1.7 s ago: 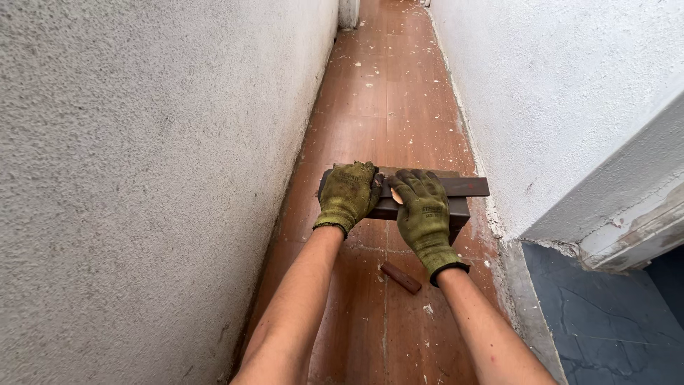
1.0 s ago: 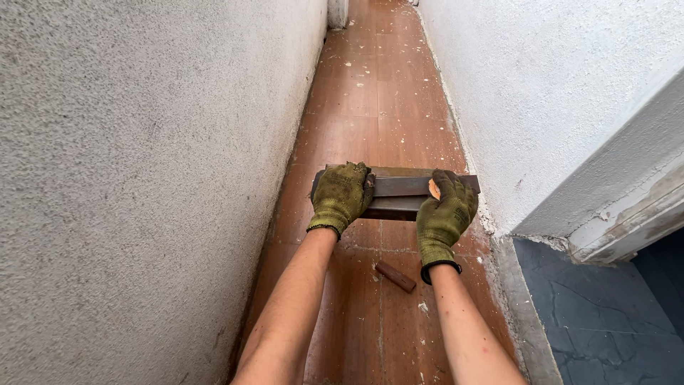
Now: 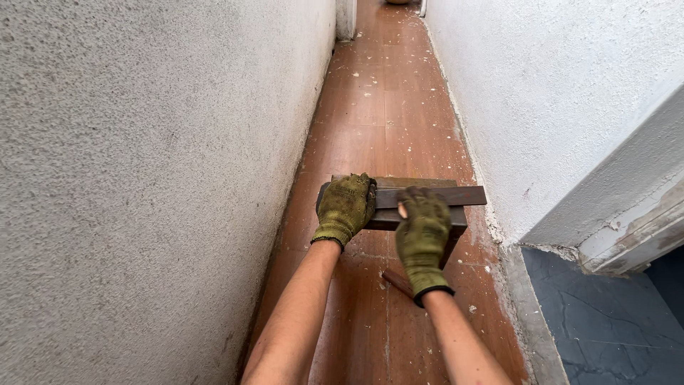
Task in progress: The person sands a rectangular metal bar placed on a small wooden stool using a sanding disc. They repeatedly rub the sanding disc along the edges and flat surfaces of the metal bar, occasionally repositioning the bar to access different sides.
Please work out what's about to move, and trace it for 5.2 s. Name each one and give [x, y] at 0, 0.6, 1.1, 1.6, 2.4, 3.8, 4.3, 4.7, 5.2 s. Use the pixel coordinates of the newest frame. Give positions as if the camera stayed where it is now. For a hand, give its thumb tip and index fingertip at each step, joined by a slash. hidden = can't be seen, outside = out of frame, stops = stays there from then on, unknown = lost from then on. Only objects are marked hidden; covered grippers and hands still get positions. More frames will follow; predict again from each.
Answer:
small round sanding disc: [403, 210] [421, 211] [480, 186] [496, 197] [480, 202] [467, 197] [465, 198] [466, 208] [472, 188]
left hand: [370, 185]/[363, 187] [371, 186]/[366, 187] [369, 185]/[364, 186] [375, 188]/[367, 189] [376, 188]/[368, 187] [376, 134]/[377, 139] [438, 206]/[433, 184] stops
right hand: [415, 213]/[402, 195] [431, 214]/[414, 199] [474, 186]/[480, 173] [490, 195]/[492, 187] [485, 205]/[478, 190] [471, 199]/[467, 185] [472, 209]/[467, 192] [467, 208]/[464, 195] [482, 199]/[477, 182]

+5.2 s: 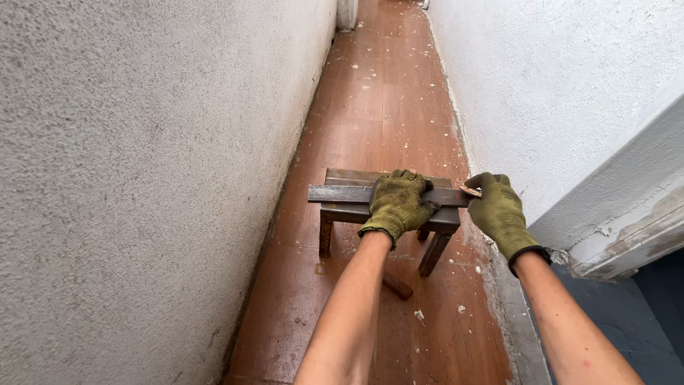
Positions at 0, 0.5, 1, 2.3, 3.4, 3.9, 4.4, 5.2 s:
small round sanding disc: [471, 191] [477, 204] [487, 190] [484, 207] [476, 196] [476, 191] [476, 201] [459, 206]
right hand: [481, 204]/[476, 186] [479, 189]/[481, 189] [487, 179]/[495, 185] [485, 190]/[495, 183] [483, 176]/[491, 176] [482, 185]/[490, 183] [489, 183]/[493, 181] [447, 215]/[458, 193]

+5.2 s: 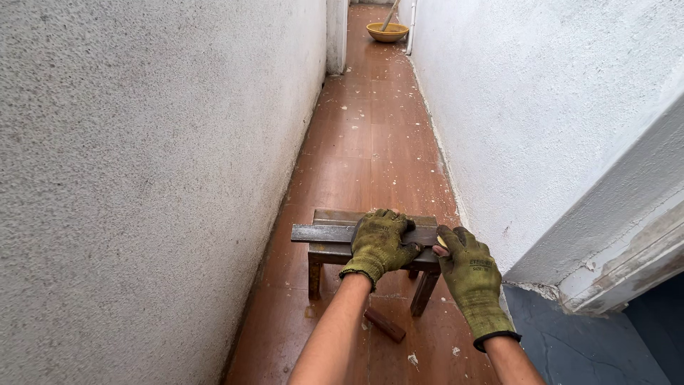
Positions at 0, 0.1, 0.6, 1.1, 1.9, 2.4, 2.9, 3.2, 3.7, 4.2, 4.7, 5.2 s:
small round sanding disc: [442, 243] [431, 250] [446, 250] [427, 253] [422, 260] [467, 236] [425, 255] [443, 245] [444, 234] [392, 247] [420, 252] [442, 246]
left hand: [419, 251]/[407, 229] [418, 250]/[408, 230] [368, 254]/[348, 230] [368, 255]/[348, 234] [368, 256]/[347, 232] [369, 256]/[348, 236] [369, 253]/[349, 232] [368, 252]/[349, 231] [370, 252]/[350, 230] [369, 253]/[351, 230] [365, 257]/[351, 231] [366, 258]/[349, 230]
right hand: [431, 252]/[440, 230] [429, 259]/[434, 236] [450, 263]/[451, 245] [439, 268]/[431, 242] [440, 255]/[422, 236] [460, 239]/[460, 221] [425, 258]/[424, 238] [440, 264]/[443, 236] [446, 260]/[442, 235] [418, 256]/[408, 234] [432, 259]/[419, 238] [440, 263]/[440, 235]

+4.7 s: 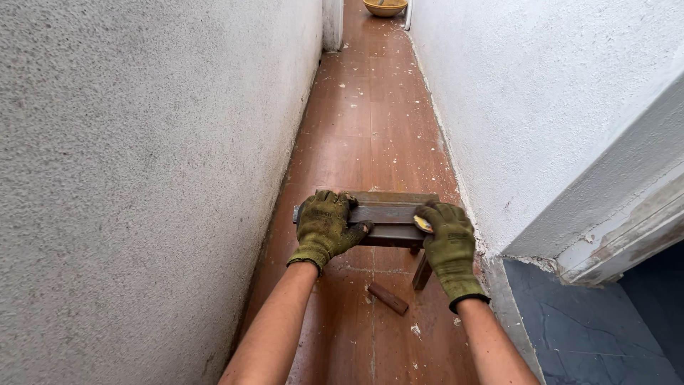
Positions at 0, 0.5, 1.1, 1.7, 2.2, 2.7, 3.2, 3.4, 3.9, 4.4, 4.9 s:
small round sanding disc: [423, 224] [445, 217] [402, 224] [454, 214] [434, 211] [396, 215] [410, 222] [464, 217] [421, 210] [432, 231] [416, 217]
right hand: [435, 229]/[422, 209] [443, 234]/[443, 206] [415, 236]/[400, 211] [455, 223]/[448, 201] [436, 230]/[431, 202] [412, 227]/[399, 200] [422, 234]/[407, 209] [466, 228]/[462, 205] [430, 223]/[420, 200] [446, 230]/[431, 207] [434, 225]/[424, 199]

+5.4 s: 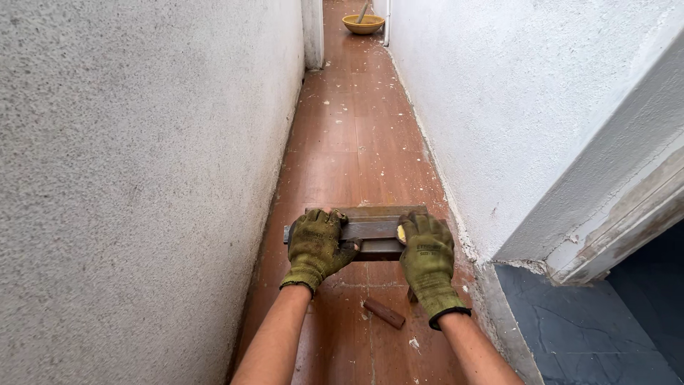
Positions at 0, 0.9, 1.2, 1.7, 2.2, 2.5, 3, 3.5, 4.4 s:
small round sanding disc: [402, 233] [434, 222] [408, 230] [445, 219] [404, 238] [416, 232] [434, 226] [433, 222] [420, 220]
right hand: [420, 241]/[416, 214] [435, 235]/[430, 210] [427, 234]/[414, 209] [442, 230]/[444, 215] [422, 244]/[408, 224] [429, 240]/[419, 221] [432, 238]/[424, 218] [432, 238]/[422, 219] [426, 230]/[412, 211]

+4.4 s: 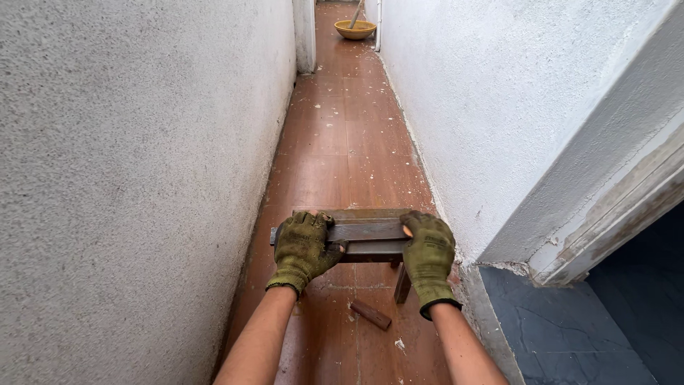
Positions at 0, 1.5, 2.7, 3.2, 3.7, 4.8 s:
small round sanding disc: [407, 230] [398, 239] [397, 250] [403, 246] [408, 249] [413, 252]
right hand: [414, 239]/[400, 221] [410, 247]/[396, 223] [420, 252]/[408, 230] [408, 263]/[402, 229] [416, 263]/[406, 235] [421, 258]/[417, 240]

